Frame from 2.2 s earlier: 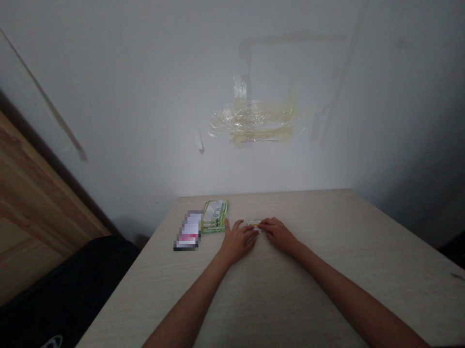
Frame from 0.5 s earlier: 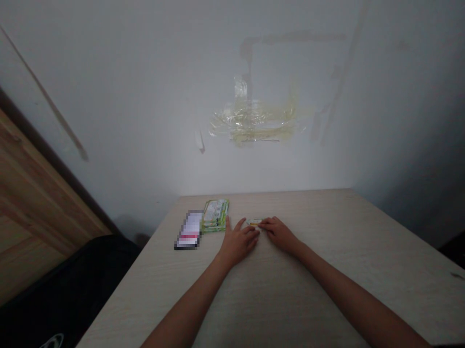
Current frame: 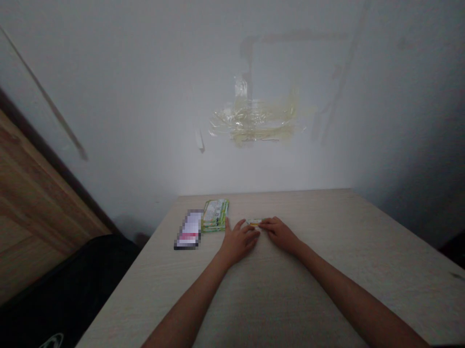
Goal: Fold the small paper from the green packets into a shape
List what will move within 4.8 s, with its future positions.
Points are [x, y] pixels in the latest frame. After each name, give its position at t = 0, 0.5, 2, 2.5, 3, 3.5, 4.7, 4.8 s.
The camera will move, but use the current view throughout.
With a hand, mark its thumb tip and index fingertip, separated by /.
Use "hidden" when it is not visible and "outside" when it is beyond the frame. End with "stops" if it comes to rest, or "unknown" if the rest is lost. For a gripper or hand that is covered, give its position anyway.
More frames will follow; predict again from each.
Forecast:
left hand: [256, 240]/[261, 234] [255, 238]/[260, 231] [252, 235]/[257, 226] [253, 236]/[257, 231] [254, 236]/[257, 230] [250, 232]/[252, 226] [248, 230]/[250, 228] [247, 230]/[249, 230]

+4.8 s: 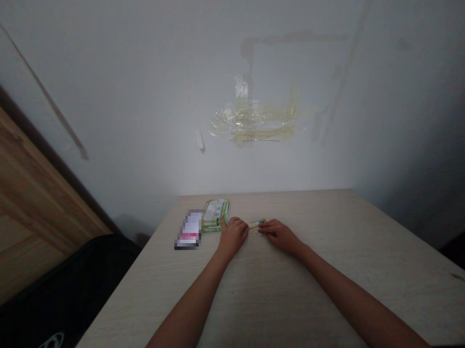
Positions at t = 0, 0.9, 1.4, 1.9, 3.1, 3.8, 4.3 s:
left hand: [248, 230]/[249, 230] [252, 232]/[248, 230] [252, 232]/[248, 227] [244, 226]/[245, 226] [253, 233]/[247, 226] [258, 236]/[248, 223] [253, 231]/[247, 226]

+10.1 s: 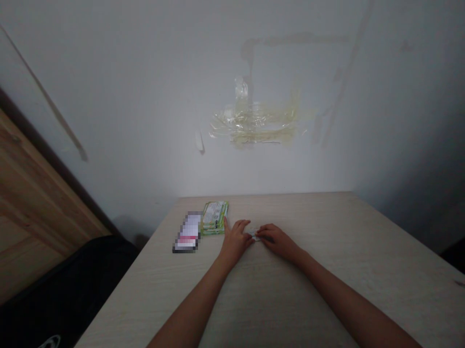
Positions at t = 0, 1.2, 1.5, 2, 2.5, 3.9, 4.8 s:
left hand: [254, 241]/[253, 240] [253, 240]/[253, 239] [253, 239]/[253, 238] [254, 239]/[253, 237] [252, 234]/[252, 230] [253, 234]/[254, 230] [255, 240]/[255, 233]
right hand: [262, 239]/[255, 236] [259, 240]/[255, 237] [259, 238]/[256, 237] [259, 235]/[256, 236] [259, 234]/[255, 231] [261, 232]/[257, 226] [262, 236]/[256, 232]

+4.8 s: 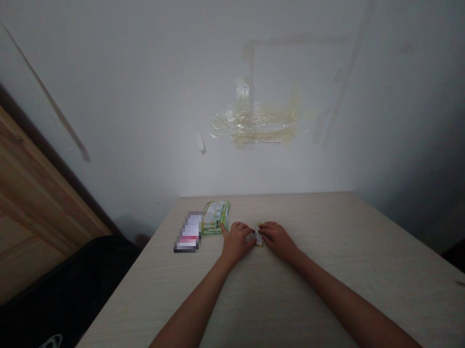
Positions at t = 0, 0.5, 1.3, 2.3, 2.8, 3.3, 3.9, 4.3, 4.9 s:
right hand: [263, 236]/[256, 232] [263, 237]/[256, 235] [262, 239]/[253, 237] [260, 233]/[253, 229] [259, 227]/[253, 223] [260, 225]/[254, 218] [261, 231]/[259, 229] [260, 233]/[259, 231] [262, 237]/[259, 237]

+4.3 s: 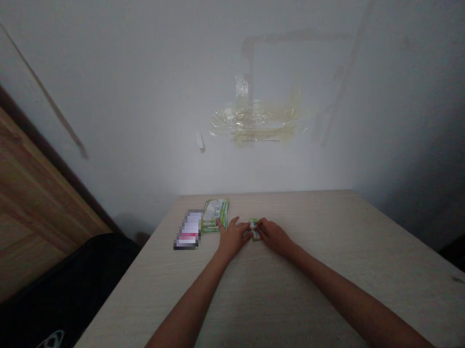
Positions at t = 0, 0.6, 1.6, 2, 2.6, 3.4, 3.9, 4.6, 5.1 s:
right hand: [260, 231]/[258, 229] [261, 235]/[259, 235] [264, 243]/[259, 240] [264, 237]/[258, 231] [264, 240]/[256, 234] [265, 237]/[260, 233] [261, 234]/[259, 230] [256, 221]/[255, 221] [257, 219]/[257, 219]

